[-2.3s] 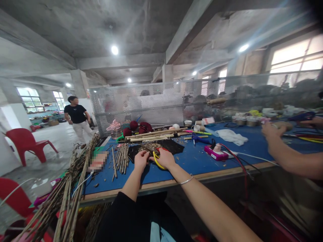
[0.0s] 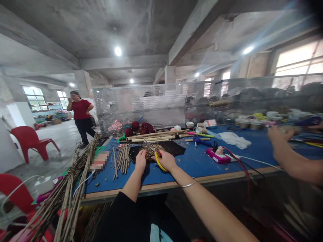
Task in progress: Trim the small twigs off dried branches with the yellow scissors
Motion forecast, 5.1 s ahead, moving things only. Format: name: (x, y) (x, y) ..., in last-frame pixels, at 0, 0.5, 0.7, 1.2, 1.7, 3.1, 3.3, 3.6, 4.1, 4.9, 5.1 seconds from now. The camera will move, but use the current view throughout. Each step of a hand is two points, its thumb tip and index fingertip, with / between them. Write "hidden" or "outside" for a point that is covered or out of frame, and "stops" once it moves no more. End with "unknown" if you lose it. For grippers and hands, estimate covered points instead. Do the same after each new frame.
left hand: (147, 149)/(148, 152) (149, 150)/(147, 148) (150, 150)/(149, 148) (152, 151)/(151, 149) stops

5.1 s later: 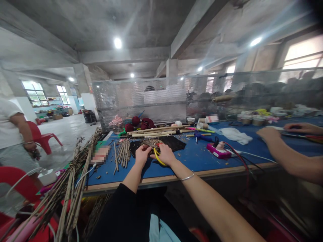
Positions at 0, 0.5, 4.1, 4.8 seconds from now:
yellow and red handled scissors: (157, 155) (158, 154) (177, 149) (174, 141)
heap of small dried twig pieces: (152, 143) (152, 143) (158, 147) (153, 146)
left hand: (152, 147)/(150, 147) (152, 149)/(152, 147) (149, 141)/(151, 142) (168, 162)/(167, 160)
right hand: (152, 155)/(158, 148) (152, 154)/(159, 149) (171, 142)/(172, 145) (171, 135)/(172, 140)

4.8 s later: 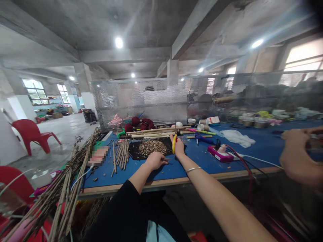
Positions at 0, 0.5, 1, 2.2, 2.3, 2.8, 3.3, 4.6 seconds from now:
yellow and red handled scissors: (174, 143) (173, 145) (168, 145) (158, 155) stops
left hand: (168, 164)/(166, 162) (165, 159)/(164, 160) (148, 143)/(145, 141) (154, 148)/(153, 146) (155, 148)/(153, 146) (154, 148)/(153, 146) (155, 148)/(154, 147) (153, 148)/(152, 145)
right hand: (172, 136)/(173, 142) (170, 139)/(172, 144) (166, 143)/(169, 145) (155, 153)/(159, 146) stops

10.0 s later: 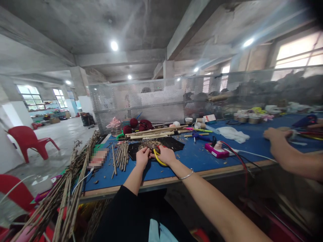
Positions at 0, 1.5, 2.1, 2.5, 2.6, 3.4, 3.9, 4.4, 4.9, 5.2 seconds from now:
right hand: (152, 155)/(159, 151) (158, 152)/(159, 149) (159, 151)/(160, 149) (158, 152)/(159, 149) (156, 152)/(159, 149) (152, 156)/(158, 147) stops

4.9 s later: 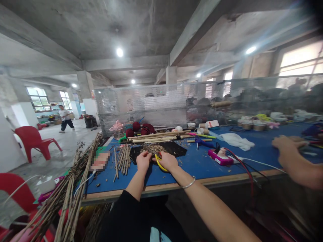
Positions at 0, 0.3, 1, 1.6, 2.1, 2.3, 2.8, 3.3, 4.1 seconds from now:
yellow and red handled scissors: (158, 161) (159, 160) (163, 144) (189, 163) stops
left hand: (152, 153)/(150, 152) (150, 152)/(149, 152) (146, 151)/(147, 152) (161, 166)/(160, 165) (164, 161)/(164, 163) (163, 161)/(164, 162) (163, 162)/(165, 164) (163, 161)/(166, 162) (150, 147)/(152, 149)
right hand: (154, 158)/(161, 157) (154, 159)/(161, 156) (156, 141)/(160, 150) (186, 151)/(180, 158) (185, 152)/(180, 159) (184, 152)/(180, 159) (184, 152)/(180, 159) stops

